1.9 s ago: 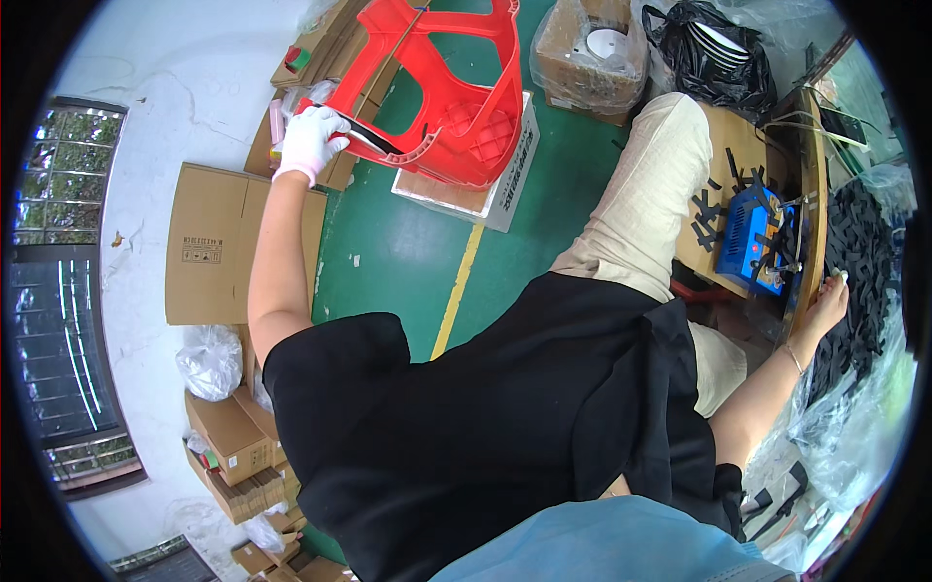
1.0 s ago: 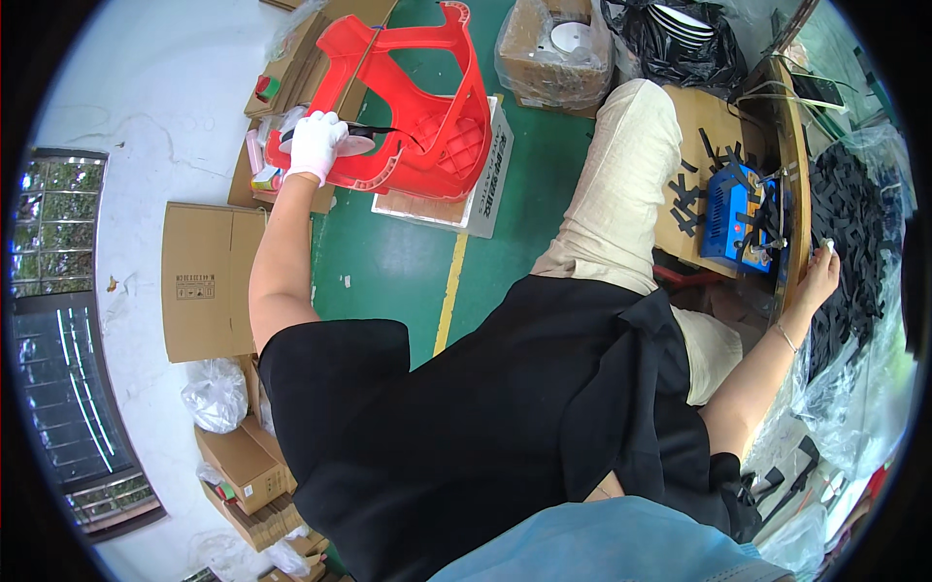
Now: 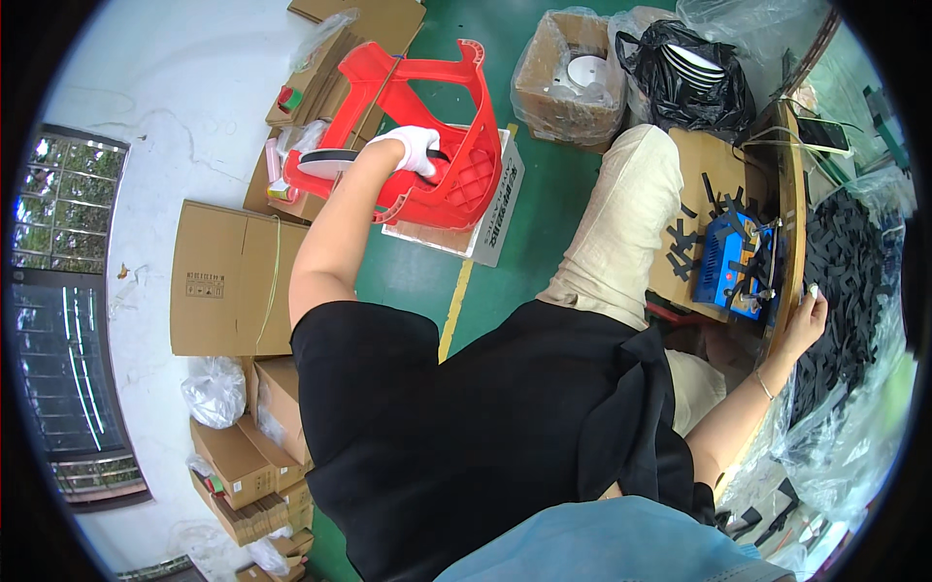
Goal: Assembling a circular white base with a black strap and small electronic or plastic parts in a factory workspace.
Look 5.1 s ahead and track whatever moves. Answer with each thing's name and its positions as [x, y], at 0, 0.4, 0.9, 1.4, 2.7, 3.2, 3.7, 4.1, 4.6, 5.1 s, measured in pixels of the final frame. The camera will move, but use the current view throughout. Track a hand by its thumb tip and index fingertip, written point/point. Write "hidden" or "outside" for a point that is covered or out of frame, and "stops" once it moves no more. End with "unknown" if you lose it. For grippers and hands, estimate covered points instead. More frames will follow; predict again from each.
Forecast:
long black strap: [435, 156] [504, 205] [746, 401] [742, 344] [596, 222] [588, 229] [579, 253] [577, 256] [586, 265] [572, 257]
clear plastic ruler: hidden hidden hidden hidden hidden [788, 290] [837, 403] [816, 419] [841, 361] [825, 318]
left hand: [431, 174]/[431, 151] [515, 154]/[517, 145] [612, 293]/[624, 296] [526, 197]/[549, 188] [660, 321]/[648, 322] stops
right hand: [813, 291]/[809, 291] [823, 300]/[817, 295] [611, 311]/[620, 243] [725, 375]/[716, 372] [786, 294]/[764, 269] [804, 319]/[780, 284] [821, 411]/[820, 411] [760, 449]/[782, 459] [812, 403]/[816, 400] [807, 377]/[806, 373]

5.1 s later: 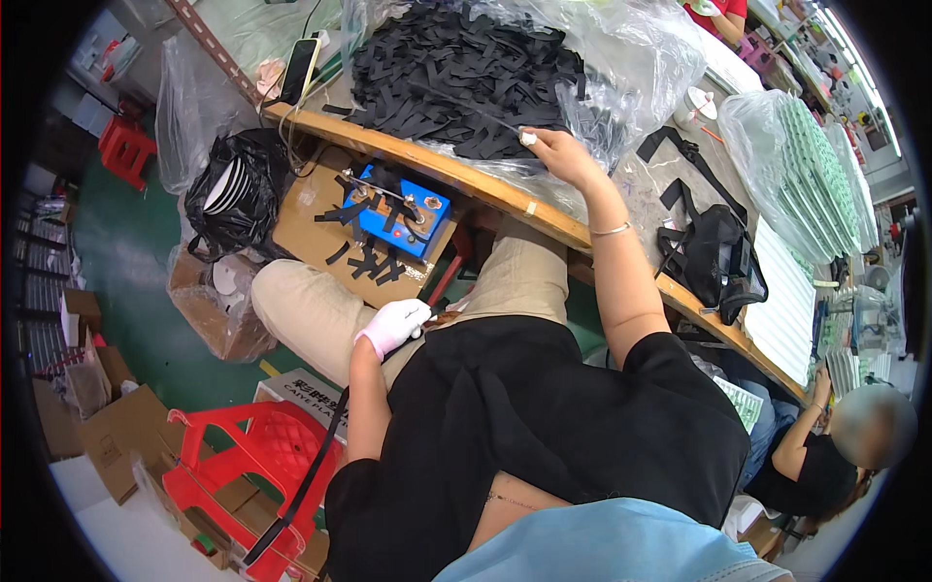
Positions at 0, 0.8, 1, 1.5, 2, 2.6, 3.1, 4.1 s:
long black strap: [333, 429] [337, 423] [338, 420] [337, 420] [336, 418] [338, 419] [339, 418] [369, 353]
clear plastic ruler: [469, 108] [478, 105] [464, 118] [439, 195] [434, 193] [432, 192] [433, 186] [609, 114]
left hand: [429, 314]/[431, 321] [429, 312]/[431, 319] [429, 313]/[431, 319] [428, 312]/[431, 320] [431, 312]/[432, 320] [430, 313]/[432, 321] [430, 313]/[432, 320] [360, 222]/[321, 191]
right hand: [525, 139]/[525, 134] [538, 147]/[533, 144] [549, 174]/[533, 170] [527, 220]/[522, 213] [521, 215]/[516, 205] [509, 208]/[515, 206] [506, 213]/[514, 207] [629, 161]/[617, 158]

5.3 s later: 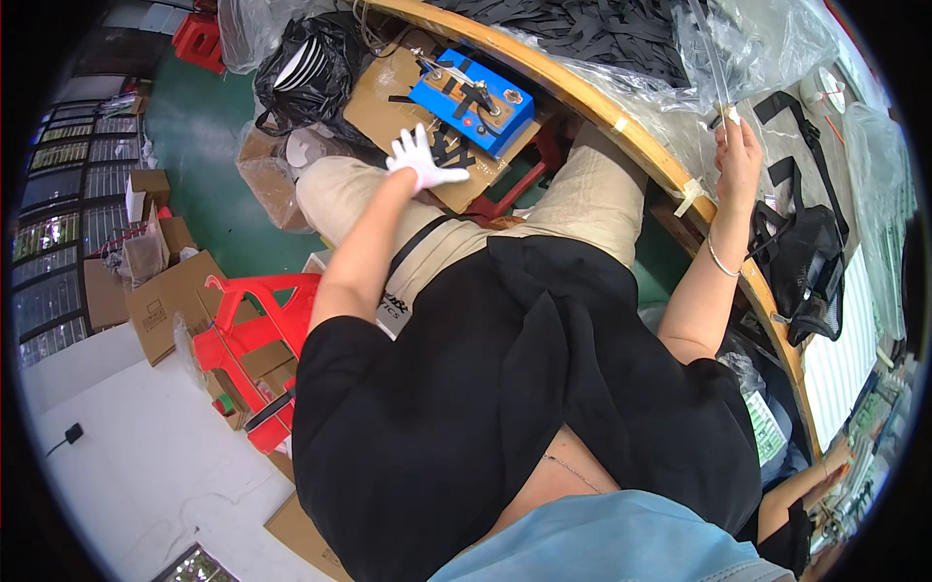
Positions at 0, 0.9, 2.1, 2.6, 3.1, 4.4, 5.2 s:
clear plastic ruler: [714, 61] [697, 46] [690, 40] [691, 37] [693, 42] [665, 14] [671, 23]
bunch of black strap offcuts: [447, 153] [408, 125] [419, 131] [409, 107] [414, 59] hidden hidden
left hand: [464, 177]/[417, 126] [419, 116]/[414, 106] [456, 151]/[406, 105] [421, 114]/[409, 101] [430, 78]/[388, 52] outside outside
right hand: [731, 114]/[719, 114] [729, 117]/[722, 121] [718, 103]/[709, 102] [721, 110]/[718, 110] [728, 119]/[726, 115] [705, 103]/[703, 97] [708, 106]/[708, 103]

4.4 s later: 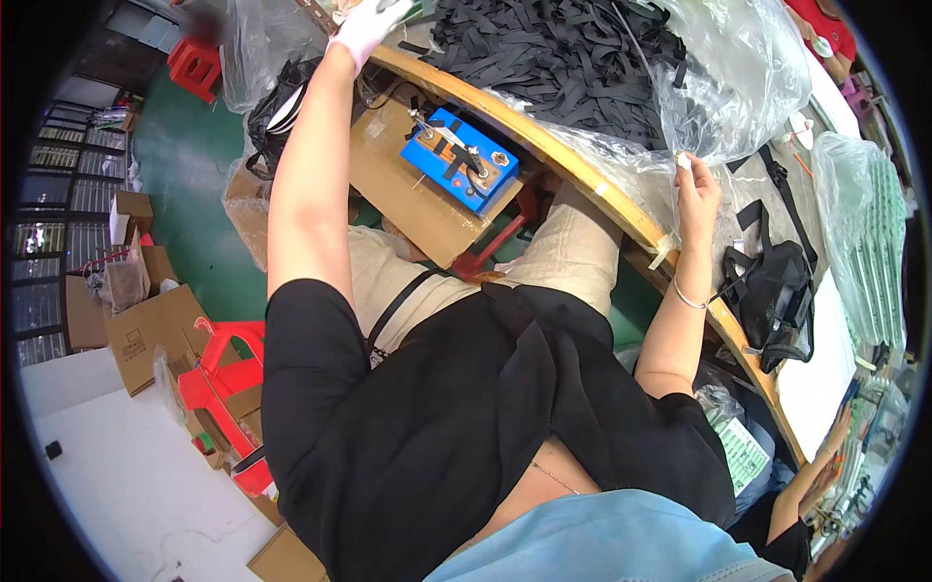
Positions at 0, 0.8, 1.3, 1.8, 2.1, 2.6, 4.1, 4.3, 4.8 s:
clear plastic ruler: [647, 76] [651, 83] [646, 81] [649, 82] [646, 81] [647, 82] [628, 73] [594, 97] [687, 101]
few short black strap pieces: [460, 162] [460, 162] [460, 162] [464, 166] [460, 166] [336, 48] hidden hidden hidden
large clear plastic bag: [731, 84] [731, 84] [731, 84] [731, 84] [731, 84] [731, 84] [731, 84] [731, 84] [736, 104]
left hand: [412, 6]/outside outside [416, 176]/[407, 165] [472, 189]/[466, 157] [460, 178]/[456, 168] [359, 29]/[337, 26] [495, 38]/outside [419, 63]/[411, 42] [304, 213]/[304, 206]
right hand: [679, 161]/[677, 154] [683, 163]/[682, 159] [676, 159]/[677, 154] [676, 159]/[677, 155] [676, 159]/[676, 154] [677, 160]/[677, 154] [670, 169]/[673, 155] [651, 178]/[655, 166] [693, 143]/[688, 162]

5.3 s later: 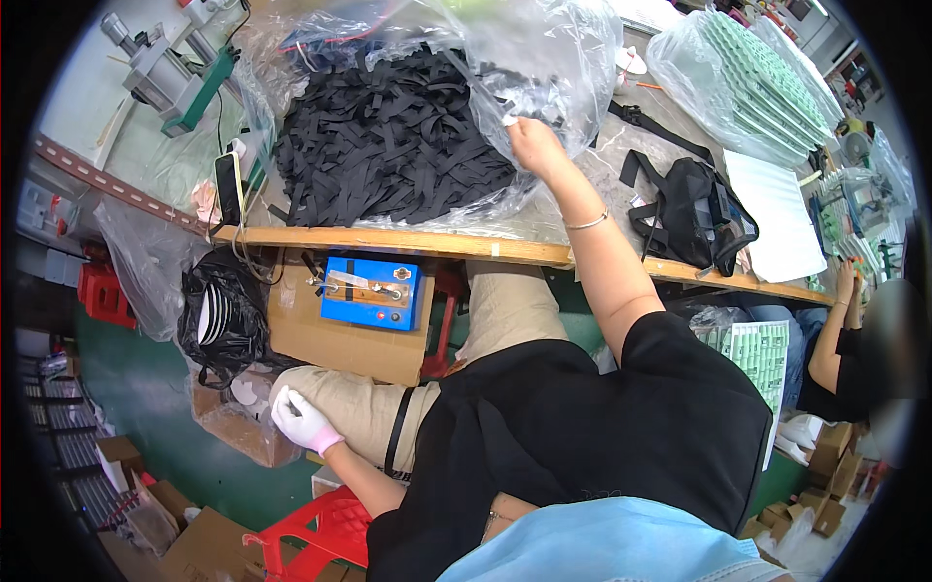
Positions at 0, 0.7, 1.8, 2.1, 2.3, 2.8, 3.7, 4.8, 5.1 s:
long black strap: [398, 426] [398, 426] [408, 429] [409, 412] [413, 396] [369, 519] [403, 343] [376, 331] [372, 319]
clear plastic ruler: [478, 87] [530, 93] hidden hidden hidden hidden hidden hidden hidden
large clear plastic bag: [546, 73] [559, 101] [554, 83] stops
left hand: [291, 394]/[286, 391] [291, 395]/[286, 392] [408, 431]/[411, 430] [380, 466]/[382, 467] [375, 462]/[375, 463] [393, 374]/[382, 365] [437, 414]/[441, 406] [386, 340]/[392, 339] [383, 328]/[390, 328]
right hand: [506, 120]/[511, 136] [548, 130]/[544, 139] [436, 412]/[413, 412] [462, 330]/[457, 332] [473, 310]/[474, 309] [468, 313]/[462, 316] [418, 349]/[414, 356] [420, 319]/[414, 316] [396, 304]/[399, 301]

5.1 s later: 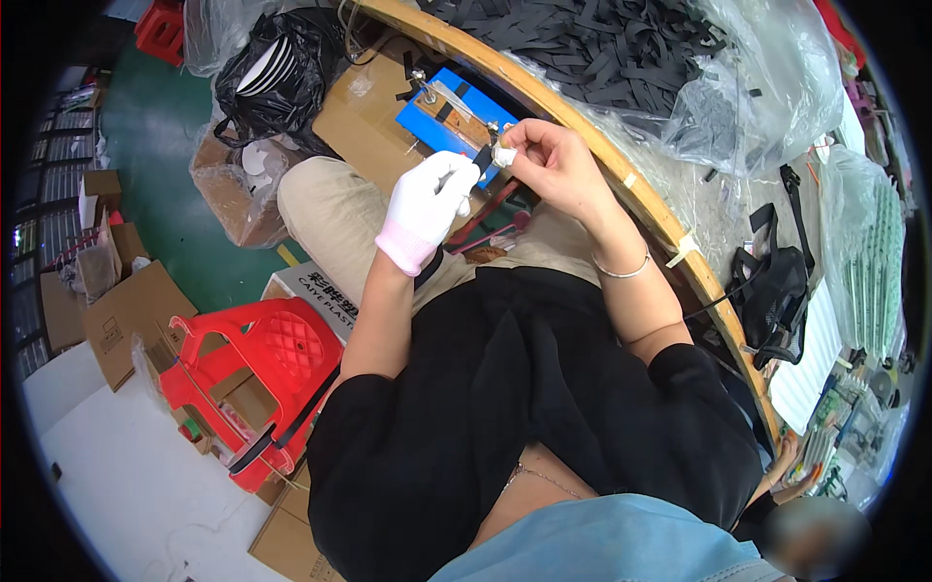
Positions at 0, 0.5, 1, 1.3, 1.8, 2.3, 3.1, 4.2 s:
long black strap: [484, 157] [449, 118] [453, 109] [453, 108] [452, 111] [449, 114] [441, 173] [473, 189]
left hand: [471, 173]/[476, 178] [443, 132]/[447, 135] [442, 118]/[448, 123] [444, 119]/[448, 123] [444, 121]/[448, 126] [445, 122]/[447, 129] [432, 178]/[437, 182] [460, 192]/[464, 196]
right hand: [504, 158]/[507, 157] [523, 76]/[520, 68] [577, 98]/[576, 96] [575, 97]/[574, 97] [575, 99]/[574, 98] [575, 99]/[574, 98] [502, 190]/[497, 169] [514, 191]/[512, 185]

